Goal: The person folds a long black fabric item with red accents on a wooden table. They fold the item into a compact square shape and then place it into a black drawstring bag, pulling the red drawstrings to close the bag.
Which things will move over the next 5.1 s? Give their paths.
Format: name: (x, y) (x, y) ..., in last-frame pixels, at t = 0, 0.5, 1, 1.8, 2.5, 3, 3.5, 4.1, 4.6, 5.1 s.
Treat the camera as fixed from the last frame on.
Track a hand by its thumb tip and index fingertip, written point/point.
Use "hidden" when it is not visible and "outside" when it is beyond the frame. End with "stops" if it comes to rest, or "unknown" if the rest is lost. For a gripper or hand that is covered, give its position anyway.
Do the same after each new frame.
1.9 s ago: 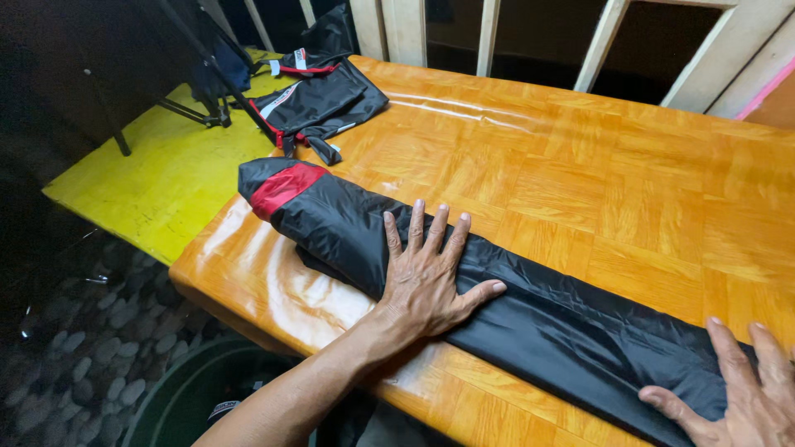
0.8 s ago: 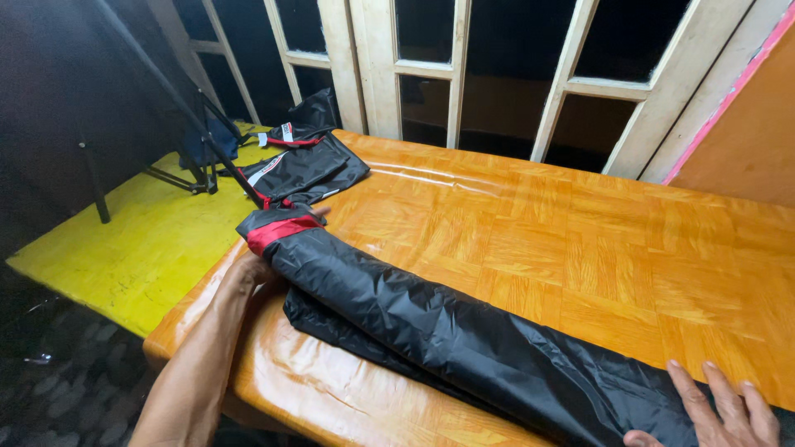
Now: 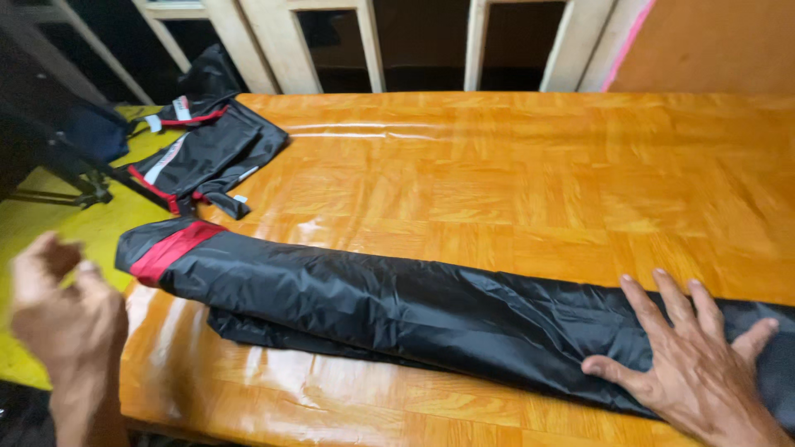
black fabric item with red stripe: (534, 333) (540, 332) (503, 313) (543, 326) (434, 297) (496, 319) (473, 300) (643, 325) (626, 308) (615, 306)
left hand: (106, 267)/(96, 233) (447, 363)/(443, 267) (433, 377)/(442, 260) (350, 277)/(308, 226) unknown
right hand: (587, 370)/(627, 287) (592, 368)/(630, 288) (618, 433)/(607, 301) (639, 400)/(628, 294) (701, 320)/(735, 275) (751, 348)/outside (758, 349)/outside outside outside outside

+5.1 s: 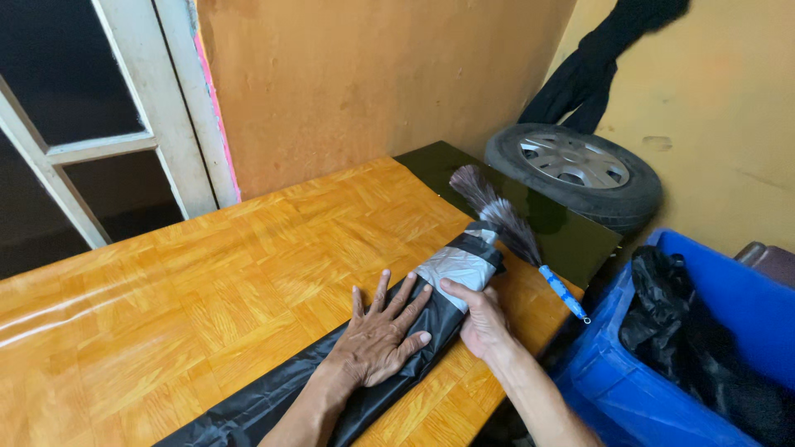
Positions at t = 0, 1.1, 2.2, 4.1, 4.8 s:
black fabric item with red stripe: (329, 360) (272, 413) (266, 410) outside outside
left hand: (432, 343)/(431, 295) (366, 288)/(376, 269) (374, 302)/(385, 289) outside (376, 372)/(388, 340)
right hand: (442, 288)/(443, 278) (438, 334)/(406, 314) (381, 326)/(383, 296) (365, 346)/(361, 319) (384, 357)/(392, 306)

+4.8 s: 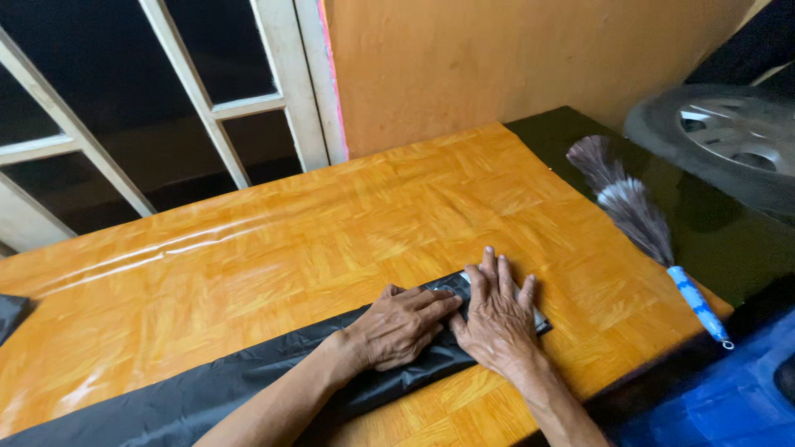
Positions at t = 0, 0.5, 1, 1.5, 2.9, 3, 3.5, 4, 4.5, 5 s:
black fabric item with red stripe: (248, 387) (315, 360) (286, 372) (251, 392) (235, 388) (231, 394) (231, 398) (215, 409) (187, 440) (253, 404)
left hand: (443, 335)/(460, 308) (435, 342)/(457, 316) (436, 339)/(455, 312) (447, 363)/(425, 320) (401, 356)/(389, 300) (400, 354)/(389, 300) (391, 351)/(383, 298) (369, 343)/(365, 285) (363, 328)/(358, 289) (253, 442)/(204, 372)
right hand: (458, 324)/(472, 276) (518, 303)/(536, 282) (488, 302)/(503, 289) (445, 333)/(467, 304) (427, 371)/(417, 302) (431, 333)/(427, 294) (411, 360)/(406, 306) (388, 365)/(390, 305) (390, 379)/(379, 322) (385, 363)/(387, 314)

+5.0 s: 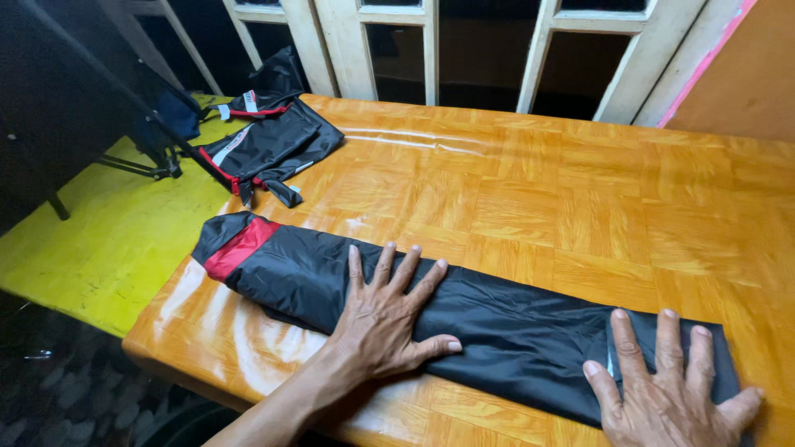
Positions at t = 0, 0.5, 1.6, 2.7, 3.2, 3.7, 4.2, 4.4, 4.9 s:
black fabric item with red stripe: (460, 317) (442, 326) (499, 316) (427, 330) (402, 334) (404, 291) (419, 289) (443, 288) (446, 284)
left hand: (462, 353)/(448, 269) (508, 371)/(489, 285) (697, 424)/(741, 412) outside/(609, 351) outside/(584, 358) (568, 390)/(569, 314) (571, 397)/(586, 315) stops
right hand: (590, 369)/(619, 323) (646, 394)/(673, 336) outside (683, 434)/(737, 364) outside/(620, 353) (586, 349)/(593, 329) (575, 344)/(592, 291) (661, 282)/(659, 251) (577, 300)/(576, 292)

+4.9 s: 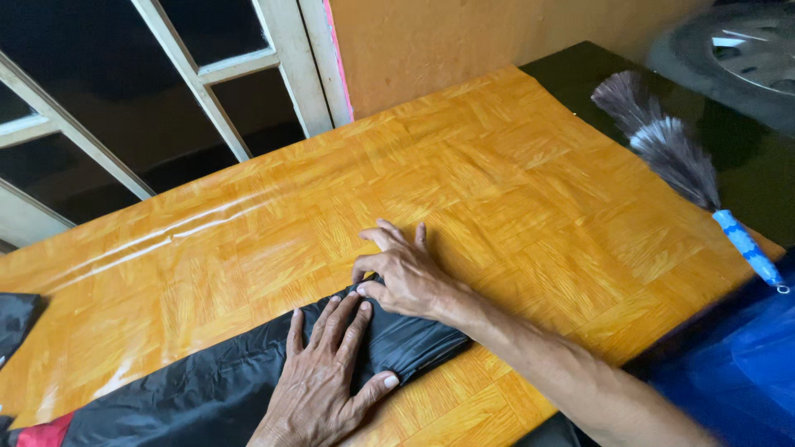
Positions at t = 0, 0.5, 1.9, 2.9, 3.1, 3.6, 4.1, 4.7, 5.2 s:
black fabric item with red stripe: (236, 379) (219, 401) (235, 394) (265, 363) (268, 350) (270, 342) (312, 330) (324, 335) (320, 340)
left hand: (397, 383)/(371, 312) (399, 382)/(372, 312) (394, 390)/(360, 313) (175, 427)/(174, 412) (202, 347)/(192, 386) (183, 344)/(165, 370) (203, 398)/(222, 357) (249, 398)/(279, 351) (311, 317)/(292, 304)
right hand: (363, 298)/(360, 291) (368, 295)/(362, 290) (373, 324)/(356, 292) (361, 313)/(337, 284) (367, 310)/(338, 281) (368, 309)/(341, 278) (357, 312)/(337, 277) (365, 310)/(362, 296) (365, 306)/(357, 292)

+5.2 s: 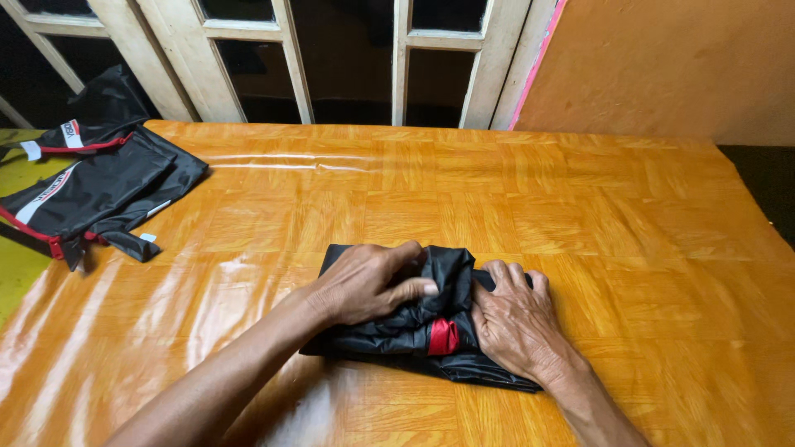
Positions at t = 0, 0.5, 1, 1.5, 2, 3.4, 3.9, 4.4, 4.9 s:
black fabric item with red stripe: (422, 320) (433, 317) (416, 317) (423, 315) (427, 314) (428, 310) (403, 309) (400, 298) (432, 324)
left hand: (435, 296)/(415, 275) (443, 337)/(443, 291) (441, 346)/(435, 313) (434, 356)/(438, 312) (428, 329)/(437, 303) (436, 295)/(428, 294) (393, 309)/(328, 260) (405, 286)/(365, 289) (410, 353)/(355, 248)
right hand: (473, 309)/(467, 292) (486, 304)/(480, 256) (461, 304)/(452, 259) (448, 310)/(443, 263) (444, 313)/(445, 263) (406, 371)/(461, 280) (413, 356)/(436, 279) (388, 372)/(369, 334) (451, 355)/(459, 252)

